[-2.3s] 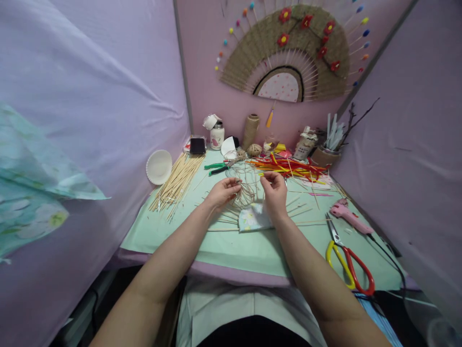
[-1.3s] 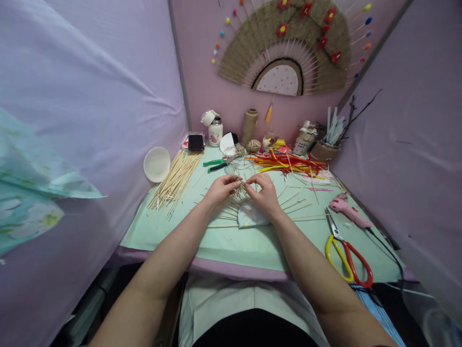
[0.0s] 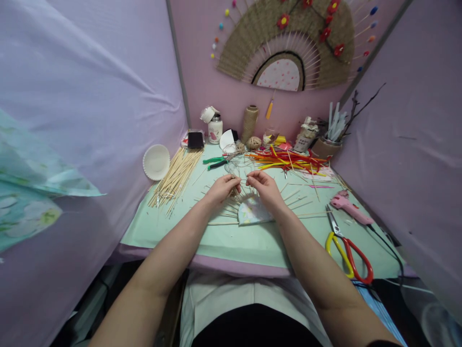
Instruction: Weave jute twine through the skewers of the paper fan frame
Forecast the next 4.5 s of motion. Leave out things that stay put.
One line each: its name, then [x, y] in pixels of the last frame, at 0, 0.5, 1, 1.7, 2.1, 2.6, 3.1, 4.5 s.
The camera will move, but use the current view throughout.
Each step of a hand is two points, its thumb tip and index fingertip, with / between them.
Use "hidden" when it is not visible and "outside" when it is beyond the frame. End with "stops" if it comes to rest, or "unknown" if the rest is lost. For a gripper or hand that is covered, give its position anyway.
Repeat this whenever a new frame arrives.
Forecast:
right hand: [248, 176]/[248, 177] [247, 176]/[246, 187] [245, 181]/[246, 186] [244, 182]/[245, 183] [242, 184]/[244, 185] [241, 184]/[245, 185] [246, 181]/[249, 180] [246, 179]/[245, 186]

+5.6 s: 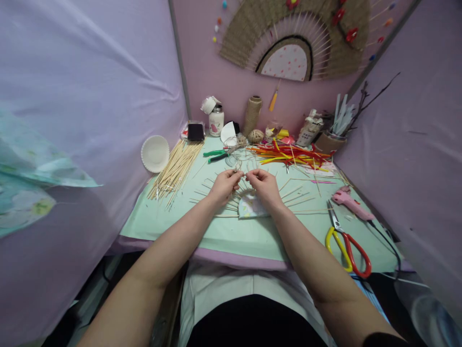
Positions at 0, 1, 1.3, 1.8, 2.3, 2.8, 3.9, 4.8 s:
left hand: [246, 171]/[241, 177] [242, 175]/[241, 180] [244, 174]/[241, 177] [245, 175]/[244, 175] [244, 170]/[241, 174] [251, 179]/[247, 182] [249, 177]/[247, 180] [240, 169]/[242, 168]
right hand: [247, 173]/[246, 177] [248, 173]/[250, 176] [261, 162]/[261, 171] [250, 170]/[252, 175] [247, 173]/[247, 174] [251, 171]/[252, 172] [254, 168]/[254, 168] [250, 171]/[246, 168]

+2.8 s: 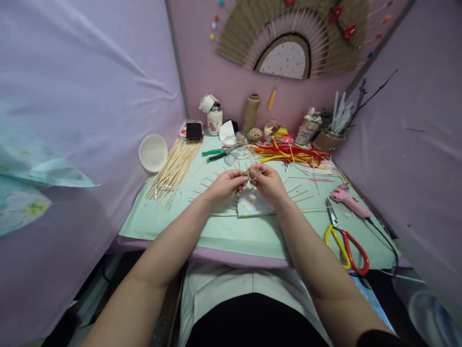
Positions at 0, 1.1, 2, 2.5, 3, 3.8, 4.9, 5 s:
left hand: [250, 178]/[246, 181] [247, 176]/[246, 179] [239, 168]/[241, 167] [241, 170]/[237, 169] [244, 171]/[239, 171] stops

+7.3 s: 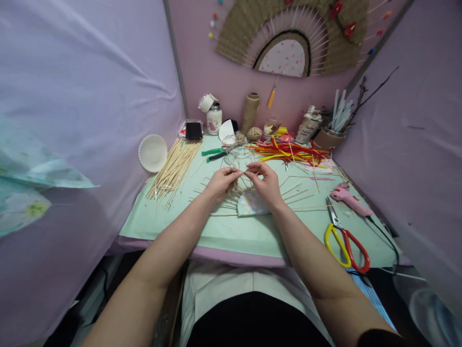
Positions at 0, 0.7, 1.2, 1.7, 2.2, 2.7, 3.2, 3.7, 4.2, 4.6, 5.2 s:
left hand: [246, 172]/[241, 174] [244, 170]/[240, 171] [243, 169]/[239, 172] [244, 169]/[239, 173] [242, 172]/[240, 176] [243, 173]/[240, 177] [238, 168]/[235, 171] [244, 170]/[239, 173] [242, 170]/[239, 175] stops
right hand: [247, 172]/[248, 167] [251, 165]/[251, 181] [248, 170]/[248, 176] [245, 173]/[248, 175] [244, 173]/[252, 176] [249, 170]/[253, 171] [244, 173]/[249, 178] [244, 170]/[246, 179] [244, 172]/[246, 175] [241, 175]/[249, 178] [246, 172]/[254, 174]

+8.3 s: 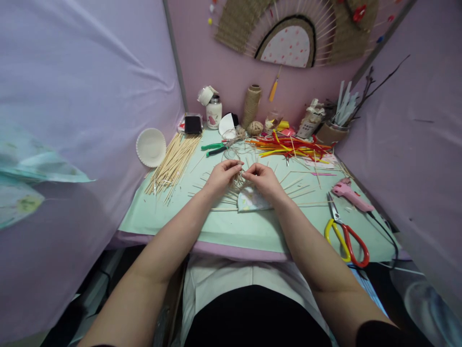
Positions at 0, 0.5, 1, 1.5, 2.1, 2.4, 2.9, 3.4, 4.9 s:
left hand: [244, 166]/[242, 164] [244, 170]/[240, 165] [242, 172]/[240, 165] [243, 173]/[239, 167] [241, 174]/[239, 167] [237, 176]/[240, 172] [238, 172]/[236, 167] [238, 165]/[232, 161] [237, 166]/[233, 162]
right hand: [241, 173]/[248, 176] [241, 174]/[247, 176] [243, 173]/[246, 175] [243, 172]/[244, 173] [243, 171]/[246, 174] [242, 172]/[245, 175] [249, 164]/[251, 168] [250, 163]/[251, 166] [243, 172]/[245, 169]

